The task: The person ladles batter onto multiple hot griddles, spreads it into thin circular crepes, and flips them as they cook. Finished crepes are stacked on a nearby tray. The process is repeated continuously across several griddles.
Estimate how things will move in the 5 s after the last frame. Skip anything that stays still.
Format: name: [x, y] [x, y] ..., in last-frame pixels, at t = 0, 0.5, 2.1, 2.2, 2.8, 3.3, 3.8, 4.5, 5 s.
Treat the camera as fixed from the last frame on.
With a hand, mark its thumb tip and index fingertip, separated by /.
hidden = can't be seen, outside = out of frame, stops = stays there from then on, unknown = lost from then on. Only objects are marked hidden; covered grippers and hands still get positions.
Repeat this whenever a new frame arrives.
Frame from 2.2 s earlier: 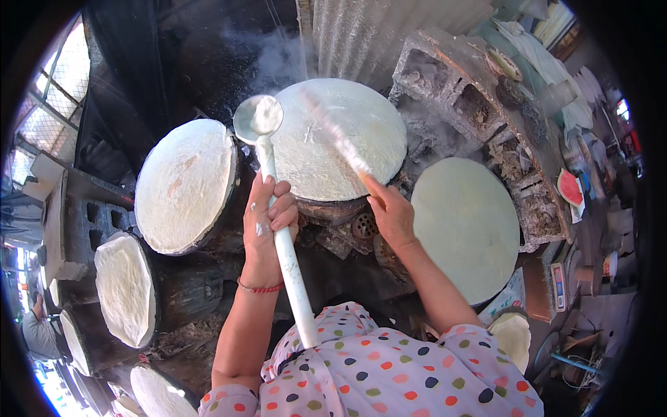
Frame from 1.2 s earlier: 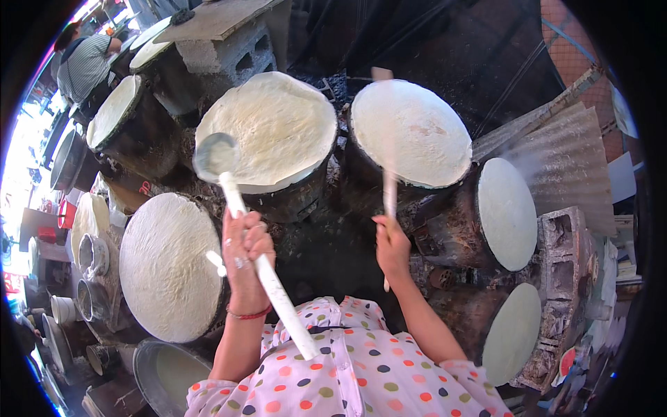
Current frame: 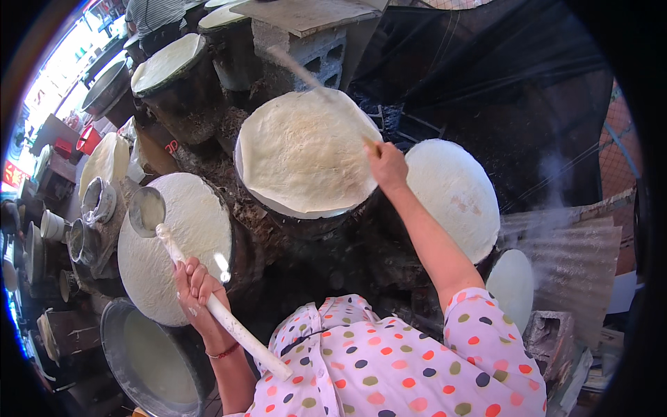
metal ladle with long white handle: [194, 277] [199, 283] [436, 375] [450, 382] [464, 400] [442, 345] [285, 278] [293, 256] [293, 262]
long flat wooden spatula: [339, 108] [347, 95] outside outside outside outside [463, 343] [448, 238] [522, 187]
thin round pale crepe: [307, 151] [312, 154] outside outside outside outside stops
thin round crepe with browned patch: [453, 198] [453, 198] [453, 198] [453, 198] [453, 198] [453, 198] [453, 198] [461, 210] [499, 181]
left hand: [174, 264]/[183, 271] [176, 269]/[187, 274] [461, 361]/[459, 370] [472, 370]/[475, 378] [483, 391]/[482, 399] [464, 320]/[459, 335] [284, 245]/[294, 242] [285, 222]/[293, 236] [285, 232]/[292, 245]
right hand: [367, 151]/[370, 149] [371, 119]/[377, 118] outside outside outside outside [465, 328]/[454, 318] [459, 255]/[464, 239] [527, 229]/[528, 231]

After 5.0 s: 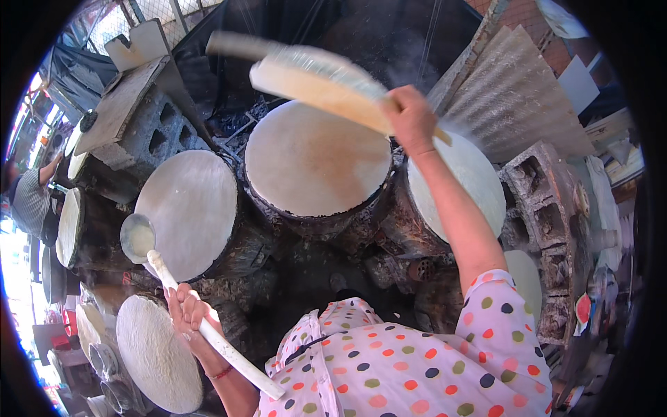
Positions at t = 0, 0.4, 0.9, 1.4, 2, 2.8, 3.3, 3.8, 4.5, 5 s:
metal ladle with long white handle: [188, 309] [227, 267] [306, 388] outside outside outside outside outside outside outside
long flat wooden spatula: [339, 75] [583, 185] hidden hidden outside outside [193, 409] outside outside outside
thin round crepe with browned patch: [318, 92] [485, 165] [508, 405] outside outside outside stops
left hand: [166, 293]/[176, 299] [215, 248]/[226, 234] [323, 358]/[313, 377] outside unknown
right hand: [383, 103]/[387, 103] [560, 192]/[561, 197] unknown

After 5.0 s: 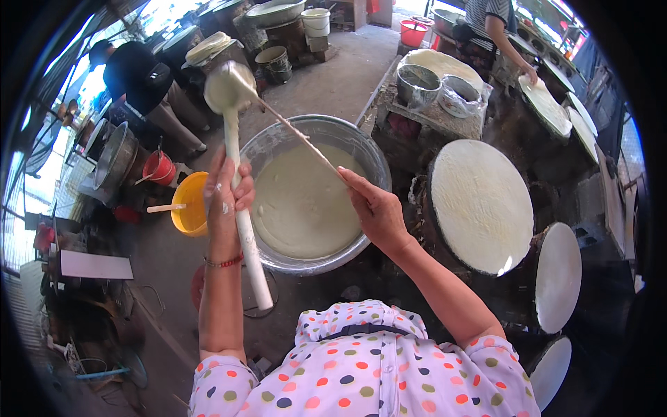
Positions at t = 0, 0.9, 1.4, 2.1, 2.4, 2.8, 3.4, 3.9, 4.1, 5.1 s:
metal ladle with long white handle: [238, 188] [547, 351] [524, 410] [564, 377] [556, 379] [552, 376] [557, 361] [561, 345] [562, 341] [546, 351]
long flat wooden spatula: [323, 158] [506, 383] outside [504, 412] [521, 400] [527, 397] [534, 391] [538, 386] [536, 408] [541, 382]
left hand: [227, 158]/[234, 144] [559, 344]/[558, 350] outside/[536, 412] [566, 381]/[576, 383] [555, 382]/[564, 380] [551, 380]/[558, 373] [562, 364]/[564, 356] [563, 353]/[561, 349] [564, 350]/[561, 346] [549, 357]/[549, 348]
right hand: [346, 192]/[341, 171] [462, 410]/[475, 411] outside [497, 410]/[497, 410] [517, 398]/[516, 399] [522, 396]/[520, 396] [521, 397]/[524, 396] [524, 399]/[529, 394] [522, 414]/[528, 412] [529, 400]/[534, 393]

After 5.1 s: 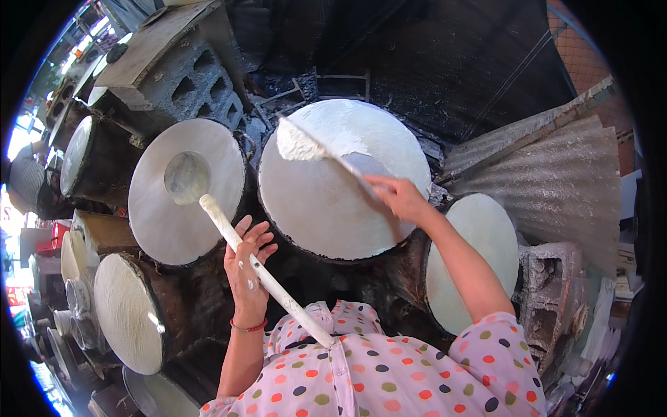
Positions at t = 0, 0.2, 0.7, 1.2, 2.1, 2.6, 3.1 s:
metal ladle with long white handle: [240, 247] [241, 257] [248, 270] [254, 285] [165, 313] [156, 324] [162, 330]
long flat wooden spatula: [352, 171] [364, 169] [357, 153] [342, 202] [262, 202] [299, 262] [304, 264]
left hand: [248, 239]/[249, 219] [247, 249]/[246, 228] [256, 259]/[251, 236] [265, 277]/[256, 254] [160, 306]/[167, 281] [154, 319]/[157, 294] [160, 325]/[166, 299]
right hand: [381, 196]/[371, 181] [401, 194]/[392, 179] [378, 175]/[368, 163] [378, 220]/[366, 207] [259, 218]/[263, 208] [290, 280]/[283, 273] [299, 286]/[298, 287]

